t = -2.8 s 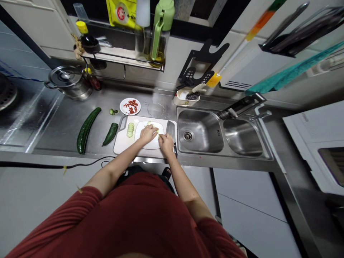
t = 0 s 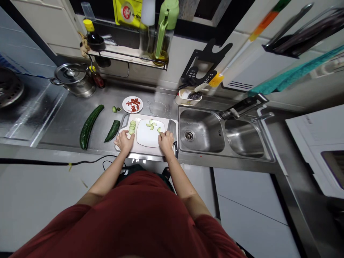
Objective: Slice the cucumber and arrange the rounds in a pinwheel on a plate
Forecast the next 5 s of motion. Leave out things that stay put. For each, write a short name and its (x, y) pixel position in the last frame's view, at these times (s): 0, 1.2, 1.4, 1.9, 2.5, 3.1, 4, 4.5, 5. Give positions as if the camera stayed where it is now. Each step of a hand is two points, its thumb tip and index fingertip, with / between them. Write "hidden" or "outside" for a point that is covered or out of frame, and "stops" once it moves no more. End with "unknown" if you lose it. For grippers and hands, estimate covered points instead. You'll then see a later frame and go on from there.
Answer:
thin cucumber slice: (129, 135) (131, 132) (141, 130) (147, 132) (150, 131) (150, 130) (148, 128) (150, 127) (157, 130)
left hand: (133, 135)/(128, 133) (132, 133)/(130, 130) (139, 131)/(135, 126) (147, 133)/(142, 126) (148, 127)/(152, 134) (148, 131)/(147, 126) (150, 132)/(146, 122) (152, 131)/(150, 123) (156, 131)/(154, 128)
right hand: (160, 136)/(160, 133) (159, 135)/(158, 133) (156, 132)/(155, 128) (149, 129)/(149, 131) (153, 129)/(153, 131) (152, 131)/(153, 134) (150, 131)/(152, 133) (153, 130)/(154, 131) (160, 128)/(161, 129)

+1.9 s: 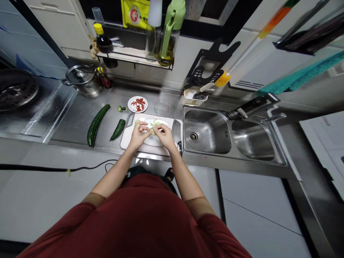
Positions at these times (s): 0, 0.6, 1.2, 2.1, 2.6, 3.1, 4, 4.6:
thin cucumber slice: (152, 130) (155, 130) (155, 128) (153, 126) (155, 126) (162, 129) stops
left hand: (152, 132)/(147, 125) (153, 126)/(157, 132) (153, 130)/(152, 125) (155, 130)/(151, 121) (157, 130)/(155, 122) (161, 130)/(159, 127) (160, 133)/(161, 131) (161, 134)/(164, 133)
right hand: (154, 128)/(154, 130) (158, 128)/(158, 130) (157, 129)/(157, 132) (155, 129)/(157, 132) (158, 129)/(159, 130) (165, 128)/(166, 128) stops

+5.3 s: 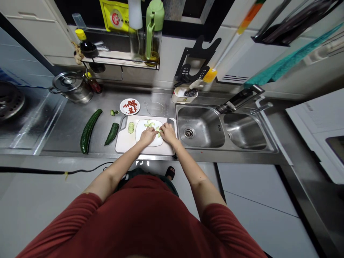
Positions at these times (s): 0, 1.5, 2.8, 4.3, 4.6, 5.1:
thin cucumber slice: hidden hidden hidden (130, 131) (130, 131) (142, 127)
left hand: (155, 134)/(159, 133) (155, 135)/(158, 133) (156, 135)/(158, 134) (130, 133)/(128, 131) (130, 133)/(129, 131) (139, 126)/(139, 124)
right hand: (161, 132)/(160, 130) (163, 131)/(161, 132) (161, 132)/(160, 132) (165, 139)/(163, 137) (162, 138)/(160, 137) (148, 126)/(146, 124)

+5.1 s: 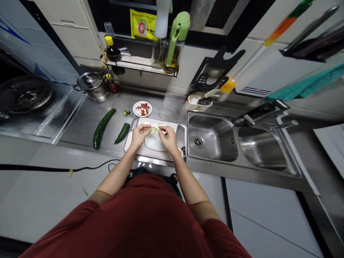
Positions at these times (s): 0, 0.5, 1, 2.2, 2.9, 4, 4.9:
thin cucumber slice: (153, 130) (155, 134) (159, 134) (158, 131) (160, 134) (156, 142) (157, 143)
left hand: (151, 130)/(150, 127) (154, 132)/(154, 129) (157, 134)/(158, 132) (159, 133)/(156, 124) (159, 136)/(159, 130) (155, 142)/(157, 140) (155, 142)/(157, 139)
right hand: (160, 131)/(158, 129) (156, 130)/(156, 132) (160, 132)/(159, 133) (162, 134)/(160, 136) (161, 139)/(160, 140) (159, 145)/(158, 146) (159, 147)/(158, 145)

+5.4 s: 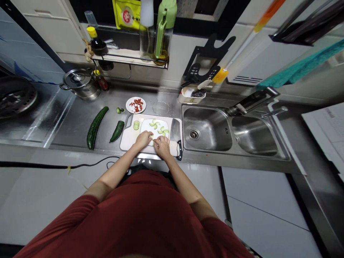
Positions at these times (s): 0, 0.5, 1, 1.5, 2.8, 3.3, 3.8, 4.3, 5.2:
thin cucumber slice: hidden hidden hidden (136, 126) (140, 124) (150, 126) (152, 125) (153, 123) (150, 120)
left hand: (151, 138)/(153, 135) (151, 138)/(153, 135) (151, 138)/(153, 135) (137, 129)/(136, 126) (140, 126)/(137, 123) (150, 127)/(145, 120) (150, 126)/(146, 120) (149, 120)/(152, 126) (153, 124)/(149, 115)
right hand: (155, 143)/(153, 141) (155, 143)/(153, 142) (155, 142)/(153, 142) (166, 137)/(164, 133) (164, 138)/(163, 134) (155, 124)/(154, 121) (154, 121)/(153, 123) (155, 120)/(154, 122) (154, 122)/(155, 124)

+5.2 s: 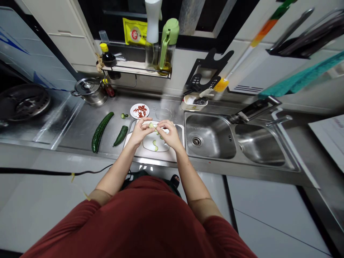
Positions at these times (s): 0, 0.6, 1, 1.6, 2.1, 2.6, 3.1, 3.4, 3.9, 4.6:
thin cucumber slice: (153, 125) (152, 126) (152, 128) (155, 133) (155, 141) (154, 143) stops
left hand: (156, 129)/(152, 120) (156, 130)/(152, 121) (155, 131)/(153, 123) (153, 135)/(153, 131) (152, 143)/(153, 142) (152, 144)/(152, 145) (153, 147)/(155, 146) stops
right hand: (157, 128)/(157, 129) (157, 128)/(157, 130) (157, 130)/(157, 131) (158, 135)/(158, 136) (158, 141)/(158, 141) (158, 143)/(157, 144) (158, 143)/(157, 143) (158, 145)/(158, 145) stops

